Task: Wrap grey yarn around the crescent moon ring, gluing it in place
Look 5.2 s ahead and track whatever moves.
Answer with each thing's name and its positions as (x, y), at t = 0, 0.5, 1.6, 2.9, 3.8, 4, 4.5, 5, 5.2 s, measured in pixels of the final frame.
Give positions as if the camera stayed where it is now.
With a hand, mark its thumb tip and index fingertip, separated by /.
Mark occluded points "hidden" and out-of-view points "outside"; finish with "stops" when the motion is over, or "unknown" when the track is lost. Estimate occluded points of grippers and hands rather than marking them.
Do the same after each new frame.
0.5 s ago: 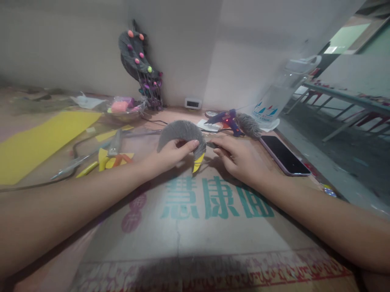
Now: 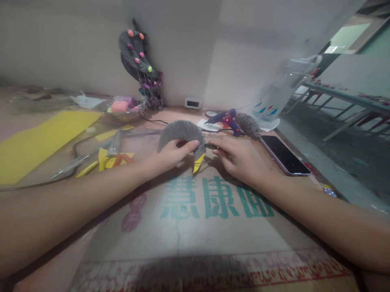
grey yarn-wrapped crescent moon: (183, 131) (183, 132) (183, 132) (179, 126) (178, 124) stops
pink thread snips: (213, 147) (212, 147) (211, 148) (203, 188) stops
blue hot glue gun: (226, 118) (226, 118) (226, 118) (224, 118) (247, 137) (239, 147) (229, 155) stops
right hand: (216, 150)/(205, 145) (216, 150)/(206, 146) (217, 151)/(205, 146) (225, 128)/(226, 120) (229, 143)/(230, 148) (224, 154)/(222, 156) (217, 163)/(221, 165) stops

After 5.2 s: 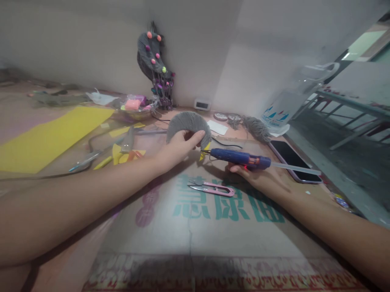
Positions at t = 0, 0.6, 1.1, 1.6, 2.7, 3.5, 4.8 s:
blue hot glue gun: (239, 159) (238, 160) (239, 159) (239, 159) (241, 155) (243, 153) (244, 152)
right hand: (225, 165)/(231, 168) (228, 165)/(232, 167) (228, 165)/(234, 167) (227, 164)/(234, 167) (227, 161)/(235, 161) (233, 156)/(237, 159) (234, 155)/(236, 158)

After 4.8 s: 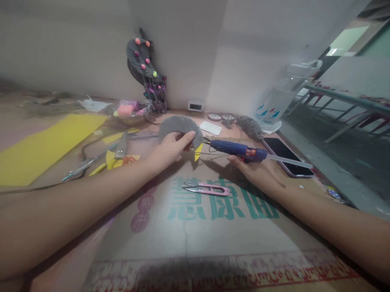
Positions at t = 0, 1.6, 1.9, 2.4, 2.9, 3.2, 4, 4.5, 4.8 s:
grey yarn-wrapped crescent moon: (182, 125) (184, 127) (184, 127) (188, 131) (191, 135) (197, 131) (194, 125) stops
blue hot glue gun: (237, 151) hidden (227, 121) stops
left hand: (196, 130)/(189, 147) (200, 131)/(192, 149) (200, 132)/(192, 148) (203, 139)/(197, 150) (207, 146)/(200, 157) (211, 153)/(198, 162) (201, 157)/(211, 146) stops

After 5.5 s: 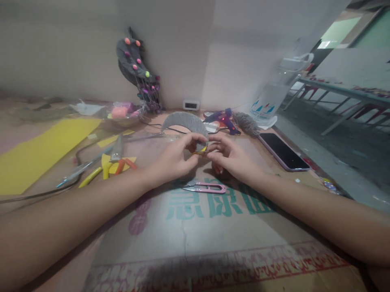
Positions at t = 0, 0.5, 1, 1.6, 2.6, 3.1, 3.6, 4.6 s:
grey yarn-wrapped crescent moon: (188, 122) (190, 124) (194, 127) (197, 126) (196, 127) (195, 128) (194, 129) (185, 127)
left hand: (198, 156)/(206, 143) (199, 159)/(208, 146) (200, 163)/(208, 153) (198, 160)/(202, 155) (194, 138)/(190, 154) (195, 148)/(193, 157) (196, 144)/(190, 153) (198, 139)/(188, 153)
right hand: (205, 154)/(207, 142) (206, 149)/(211, 155) (209, 145)/(215, 152) (206, 150)/(210, 154) (209, 147)/(214, 153) (208, 148)/(213, 153) (207, 149)/(212, 153) (201, 159)/(202, 156)

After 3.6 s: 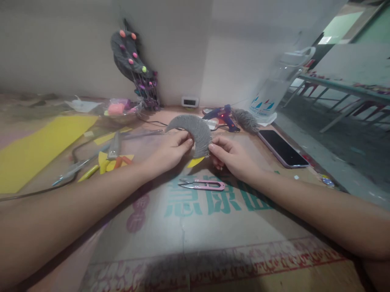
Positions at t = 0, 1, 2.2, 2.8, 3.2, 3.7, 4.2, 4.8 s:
grey yarn-wrapped crescent moon: (192, 126) (183, 124) stops
pink thread snips: (204, 186) (204, 186) (191, 187) (214, 147) (210, 147) (208, 149) (210, 148) (211, 146)
left hand: (195, 141)/(189, 150) (197, 136)/(186, 151) (192, 132)/(185, 147) stops
right hand: (206, 145)/(211, 150) (199, 156)/(200, 153) (195, 210)/(194, 188) (213, 150)/(205, 140) (212, 151)/(203, 146) (211, 152)/(202, 150) (213, 151)/(201, 148) (213, 150)/(202, 144)

